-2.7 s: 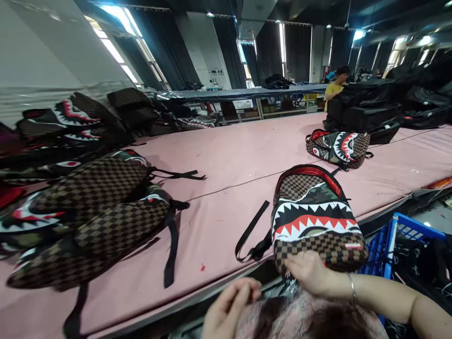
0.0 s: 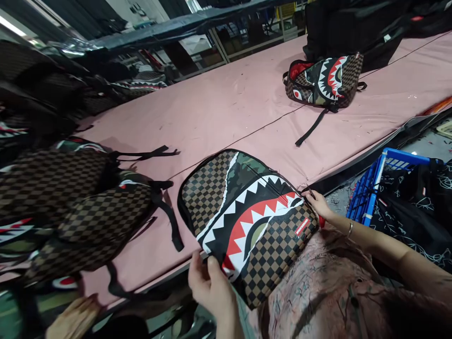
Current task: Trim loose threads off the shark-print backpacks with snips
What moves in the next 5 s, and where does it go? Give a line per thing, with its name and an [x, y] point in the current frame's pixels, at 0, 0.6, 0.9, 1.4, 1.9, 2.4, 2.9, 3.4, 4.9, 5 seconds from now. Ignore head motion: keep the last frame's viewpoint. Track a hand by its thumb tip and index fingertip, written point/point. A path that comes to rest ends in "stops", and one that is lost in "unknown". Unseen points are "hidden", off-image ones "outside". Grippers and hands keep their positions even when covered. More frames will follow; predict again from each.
checkered shark-print backpack: [249, 224] [253, 216] [252, 216] [250, 218] [251, 215] [249, 212] [250, 211] [246, 212] [244, 215] [243, 215]
red-handled thread snips: [316, 209] [324, 223] [315, 227] [323, 242] [340, 219] [327, 227] [331, 227] [328, 226] [322, 207] [320, 209]
left hand: [212, 258]/[197, 254] [307, 234]/[295, 224] [305, 237]/[293, 230] [306, 237]/[297, 231] [302, 221]/[304, 214] [300, 216]/[305, 218] [316, 207]/[322, 202] [308, 212]/[311, 218] [294, 236]/[297, 236] [294, 237]/[297, 236]
right hand: [307, 193]/[303, 194] [328, 227]/[323, 220] [323, 231]/[319, 226] [316, 216]/[322, 233] [336, 219]/[333, 212] [325, 230]/[321, 224] [329, 226]/[329, 224] [323, 228]/[324, 225] [319, 211]/[317, 210] [318, 213]/[315, 212]

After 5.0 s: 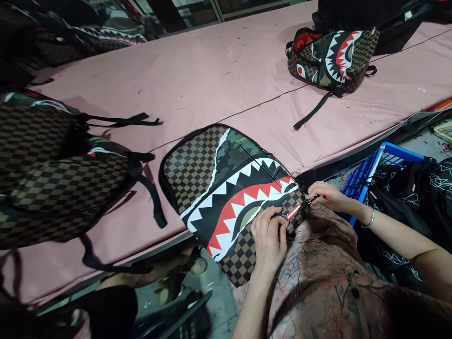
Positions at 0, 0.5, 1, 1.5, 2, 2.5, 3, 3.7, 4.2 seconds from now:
checkered shark-print backpack: [230, 198] [228, 198] [228, 199] [224, 203] [222, 206] stops
red-handled thread snips: [314, 198] [304, 209] [308, 217] [299, 233] [317, 199] [314, 191] [312, 190] [299, 196] [300, 195]
left hand: [284, 224]/[286, 223] [282, 224]/[285, 224] [278, 221]/[282, 223] [281, 223]/[284, 226] [299, 252]/[302, 236] [302, 256]/[309, 255] [301, 252]/[308, 253] [299, 253]/[306, 254] [297, 254]/[305, 255]
right hand: [311, 202]/[307, 200] [304, 209]/[299, 210] [306, 221]/[303, 216] [298, 233]/[297, 232] [312, 207]/[314, 202] [310, 200]/[311, 196] [310, 198]/[311, 194] [295, 208]/[297, 205] [296, 209]/[297, 205]

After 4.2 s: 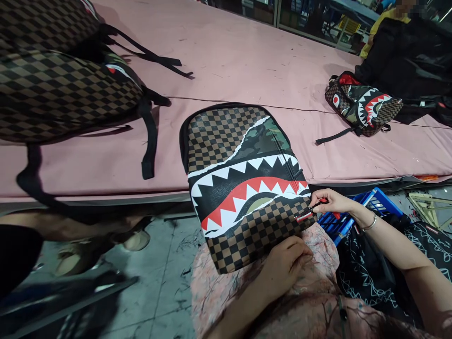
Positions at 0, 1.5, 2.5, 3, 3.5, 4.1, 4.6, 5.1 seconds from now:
checkered shark-print backpack: [246, 184] [246, 183] [251, 199] [266, 185] [305, 169] [301, 170] [305, 170] [307, 166]
red-handled thread snips: [319, 202] [283, 138] [317, 215] [318, 215] [285, 217] [299, 210] [294, 207] [285, 212]
left hand: [308, 255]/[313, 260] [257, 121]/[258, 128] [151, 210]/[122, 196] unknown
right hand: [313, 213]/[311, 210] [277, 137]/[279, 137] [314, 194]/[315, 203] [325, 193]/[320, 195] [292, 215]/[272, 212] [296, 212]/[295, 207] [286, 208]/[283, 206] [279, 214]/[278, 210]

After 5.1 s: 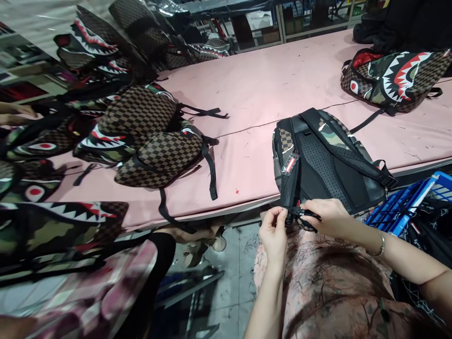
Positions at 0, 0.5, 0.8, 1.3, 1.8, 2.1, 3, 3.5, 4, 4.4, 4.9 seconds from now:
red-handled thread snips: [309, 214] [307, 208] [307, 207] [302, 197] [284, 175] [295, 190] [289, 196] [291, 190] [290, 193] [299, 225] [298, 226]
left hand: [285, 211]/[284, 212] [275, 210]/[275, 215] [275, 211]/[277, 214] [293, 212]/[278, 206] [281, 209]/[278, 200] [278, 210]/[278, 205] [280, 210]/[280, 205] [289, 239]/[284, 225] unknown
right hand: [304, 216]/[303, 212] [303, 213]/[300, 209] [301, 211]/[299, 209] [284, 193]/[287, 192] [277, 180]/[280, 176] [293, 193]/[291, 189] [289, 196]/[288, 197] [272, 189]/[281, 191] [282, 196]/[286, 189] [294, 231]/[289, 225] [293, 231]/[291, 230]

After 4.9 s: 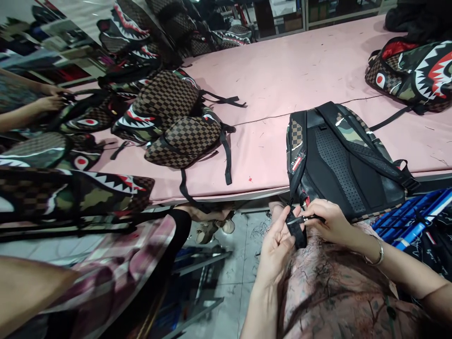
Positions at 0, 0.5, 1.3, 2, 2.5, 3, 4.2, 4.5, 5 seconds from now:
red-handled thread snips: [311, 218] [310, 213] [312, 217] [330, 204] [305, 194] [316, 198] [317, 199] [321, 197] [315, 197]
left hand: [297, 236]/[289, 208] [300, 228]/[306, 231] [298, 238]/[308, 234] unknown
right hand: [306, 221]/[303, 220] [316, 215]/[310, 212] [313, 220]/[309, 217] [321, 194]/[319, 194] [300, 195]/[296, 194] [303, 198]/[302, 196] [310, 197]/[308, 193] [320, 199]/[315, 196] [317, 198]/[313, 198]

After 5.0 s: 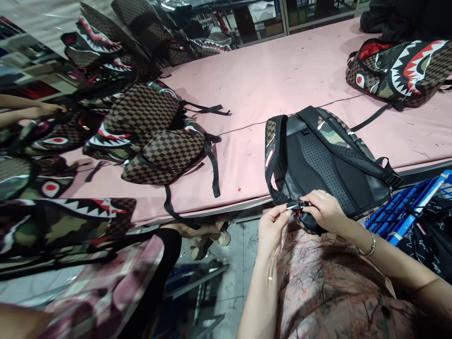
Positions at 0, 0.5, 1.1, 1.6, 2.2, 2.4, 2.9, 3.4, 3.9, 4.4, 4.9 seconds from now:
red-handled thread snips: [302, 204] [311, 198] [302, 208] [302, 206] [303, 202] [302, 200] [298, 201] [308, 198] [303, 204] [302, 205] [307, 203]
left hand: [295, 212]/[291, 205] [289, 210]/[286, 214] [284, 208]/[279, 217] [278, 206]/[281, 212] [289, 210]/[284, 218] [287, 208]/[281, 216] [284, 206]/[283, 212] stops
right hand: [304, 205]/[301, 206] [309, 200]/[304, 199] [304, 209]/[299, 209] [298, 208]/[292, 203] [289, 204]/[292, 207] [292, 201]/[289, 202] [295, 201]/[289, 204] [310, 200]/[305, 196] [305, 208]/[302, 201] [305, 207]/[302, 201] [309, 204]/[306, 201]

